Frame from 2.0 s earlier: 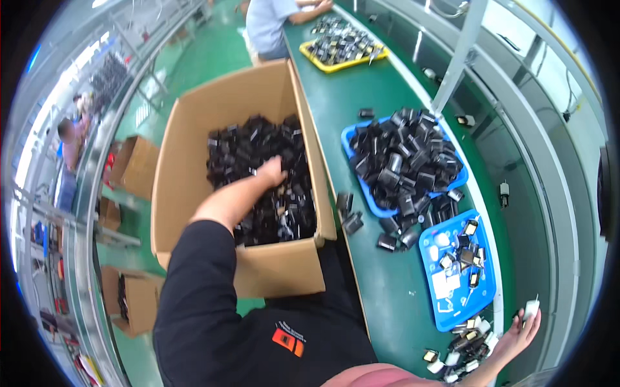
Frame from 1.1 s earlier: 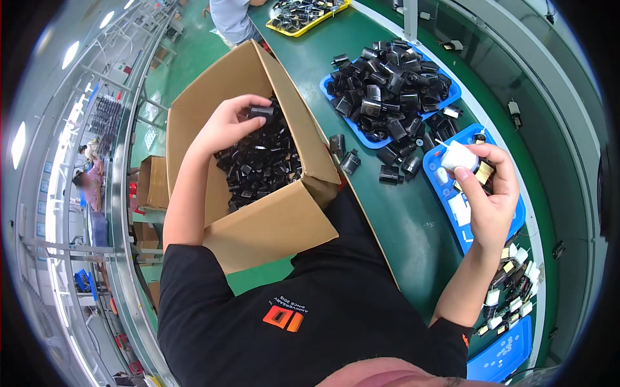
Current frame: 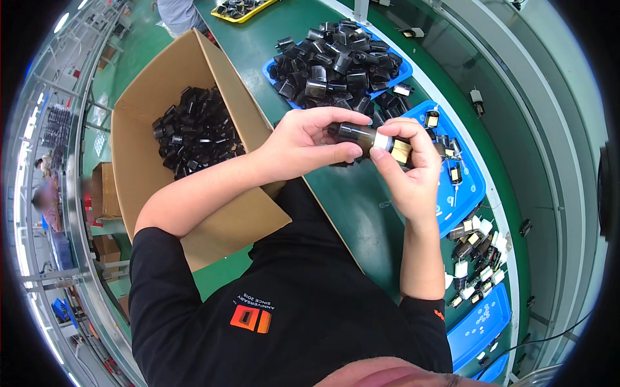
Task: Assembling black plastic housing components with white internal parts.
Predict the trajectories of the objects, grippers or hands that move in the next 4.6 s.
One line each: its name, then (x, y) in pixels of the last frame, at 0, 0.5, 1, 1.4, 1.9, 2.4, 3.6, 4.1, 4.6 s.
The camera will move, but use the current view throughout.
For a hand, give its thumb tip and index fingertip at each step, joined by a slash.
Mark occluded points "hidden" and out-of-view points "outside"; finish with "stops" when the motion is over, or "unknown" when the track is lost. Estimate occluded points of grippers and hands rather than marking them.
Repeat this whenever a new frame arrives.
black plastic housing: (353, 135) (404, 161) (422, 166) (422, 163) (402, 135) (409, 127) hidden hidden hidden
white inner part with battery: (391, 147) hidden hidden hidden hidden (388, 104) hidden hidden hidden
white inner part with battery: (478, 101) (478, 101) (478, 101) (478, 101) (478, 101) (478, 101) (509, 135) (528, 168) (480, 169)
left hand: (351, 153)/(364, 119) (402, 176)/(428, 138) (418, 183)/(430, 151) (418, 179)/(429, 147) (399, 147)/(418, 117) (404, 160)/(394, 93) (236, 171)/(238, 155) (263, 160)/(257, 157) (214, 124)/(204, 113)
right hand: (375, 152)/(383, 134) (425, 151)/(417, 136) (428, 157)/(416, 144) (428, 141)/(415, 135) (411, 158)/(415, 108) (414, 149)/(400, 103) (505, 137)/(510, 137) (521, 174)/(525, 161) (479, 180)/(486, 157)

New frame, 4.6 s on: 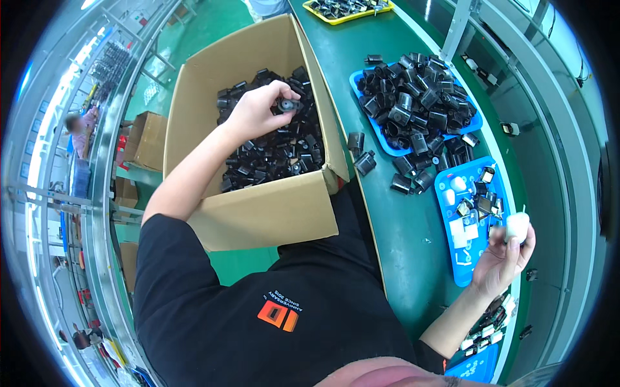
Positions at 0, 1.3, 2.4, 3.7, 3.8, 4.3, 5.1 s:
black plastic housing: (287, 104) hidden (459, 172) (477, 216) (477, 213) (476, 197) (473, 191)
white inner part with battery: (514, 230) (555, 222) (495, 195) hidden hidden hidden (482, 170)
left hand: (291, 113)/(285, 99) (463, 192)/(472, 186) (459, 189)/(476, 171) (475, 232)/(499, 202) (475, 232)/(499, 201) (465, 206)/(495, 187) (464, 225)/(475, 163)
right hand: (515, 239)/(525, 221) (549, 224)/(561, 214) (473, 197)/(485, 187) (480, 202)/(472, 190) (480, 205)/(472, 192) (484, 212)/(487, 165) (462, 206)/(472, 169)

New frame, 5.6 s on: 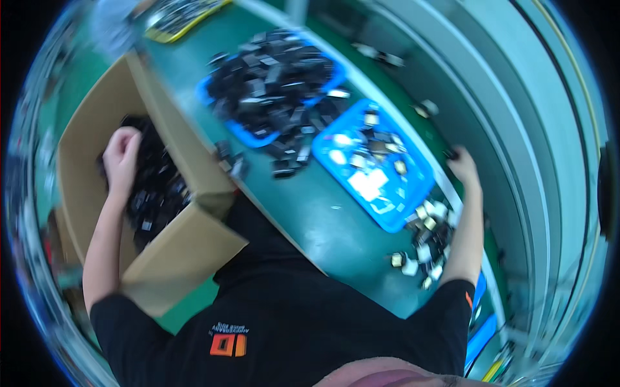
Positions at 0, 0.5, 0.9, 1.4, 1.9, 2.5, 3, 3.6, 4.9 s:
black plastic housing: hidden hidden hidden hidden (138, 131) (278, 151) (297, 153) (338, 155) (370, 183)
white inner part with battery: (426, 109) (448, 116) (463, 148) (428, 148) (412, 145) (358, 175) (347, 158) (360, 155) hidden
left hand: (144, 136)/(144, 135) (206, 181)/(201, 166) (219, 177)/(212, 165) (207, 178)/(197, 159) (135, 128)/(142, 125) (251, 138)/(287, 140) (300, 157)/(315, 135) (339, 184)/(356, 138) (371, 207)/(392, 167)
right hand: (452, 161)/(456, 149) (446, 111)/(452, 113) (472, 146)/(471, 136) (436, 145)/(426, 129) (405, 148)/(412, 128) (353, 189)/(363, 169) (340, 169)/(348, 148) (360, 162)/(362, 139) (379, 158)/(352, 145)

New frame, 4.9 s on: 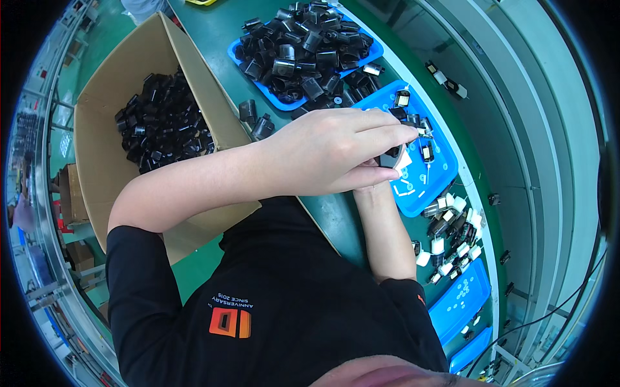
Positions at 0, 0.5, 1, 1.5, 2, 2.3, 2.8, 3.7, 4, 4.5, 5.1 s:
black plastic housing: (389, 155) (380, 135) (379, 116) (380, 129) (475, 149) hidden hidden hidden hidden hidden hidden
white inner part with battery: hidden hidden (357, 90) (368, 100) hidden hidden hidden hidden hidden hidden hidden
black plastic housing: hidden hidden hidden hidden hidden hidden hidden (176, 94) (153, 90) (322, 101) (320, 112)
white inner part with battery: (455, 89) (455, 89) (455, 89) (455, 89) (455, 89) (455, 89) (457, 108) (457, 140) (398, 109) (388, 125) (372, 113)
left hand: (390, 177)/(416, 137) (371, 149)/(408, 108) (385, 158)/(360, 69) (380, 156)/(370, 83) (217, 97)/(223, 81) (205, 128)/(206, 123) (214, 146)/(216, 128) (183, 95)/(180, 90) (172, 78)/(167, 77) (316, 123)/(340, 83) (320, 130)/(343, 90)
right hand: (400, 132)/(373, 117) (378, 146)/(378, 94) (387, 140)/(366, 93) (375, 150)/(374, 104) (472, 154)/(479, 144) (504, 130)/(499, 143) (482, 115)/(482, 117) (452, 150)/(469, 132) (415, 121)/(426, 100) (363, 136)/(376, 113) (354, 123)/(363, 106)

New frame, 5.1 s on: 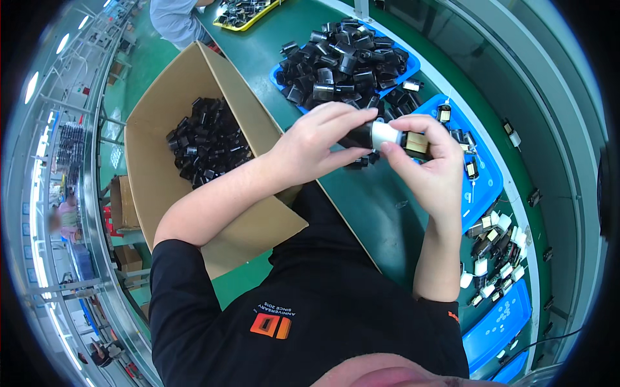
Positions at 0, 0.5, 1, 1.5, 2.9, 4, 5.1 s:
black plastic housing: (356, 136) (354, 139) (369, 137) (391, 167) (409, 174) (403, 170) (385, 132)
left hand: (359, 153)/(376, 113) (352, 151)/(373, 121) (371, 151)/(389, 111) (388, 186)/(405, 143) (400, 195)/(421, 146) (399, 199)/(422, 147) (377, 156)/(360, 71)
right hand: (390, 146)/(397, 127) (382, 148)/(385, 127) (387, 147)/(390, 125) (392, 149)/(387, 131) (407, 150)/(380, 137) (404, 145)/(373, 124) (385, 155)/(375, 105)

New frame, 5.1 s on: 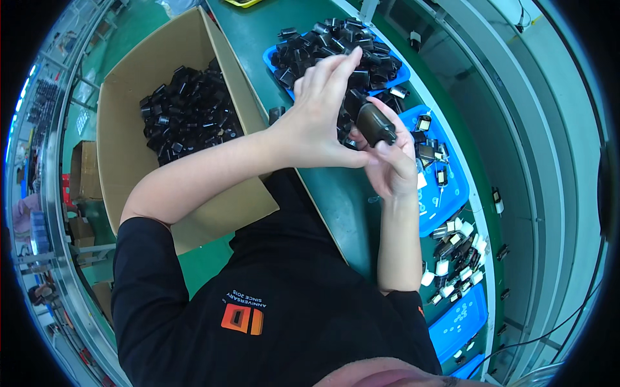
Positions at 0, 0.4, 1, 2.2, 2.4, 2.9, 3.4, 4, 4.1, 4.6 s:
black plastic housing: (376, 126) (365, 123) (455, 119) hidden hidden hidden hidden hidden hidden hidden
black plastic housing: hidden hidden hidden hidden hidden (171, 100) (204, 73) (337, 119) stops
white inner part with battery: (497, 200) (497, 200) (497, 200) (511, 211) (514, 213) (437, 172) (393, 148) (392, 137) (396, 134) (382, 126)
left hand: (364, 146)/(369, 65) (365, 148)/(360, 92) (316, 125)/(326, 68) (212, 185)/(212, 174) (209, 178)/(206, 172) (175, 93)/(172, 91) (197, 54)/(212, 55) (334, 132)/(346, 111) (333, 132)/(345, 111) (337, 131)/(348, 104)
right hand: (374, 145)/(370, 100) (367, 147)/(361, 102) (451, 126)/(455, 117) (497, 227)/(505, 222) (507, 219)/(516, 208) (421, 183)/(442, 156) (374, 162)/(392, 132) (384, 143)/(404, 118) (385, 140)/(405, 116) (366, 129)/(383, 110)

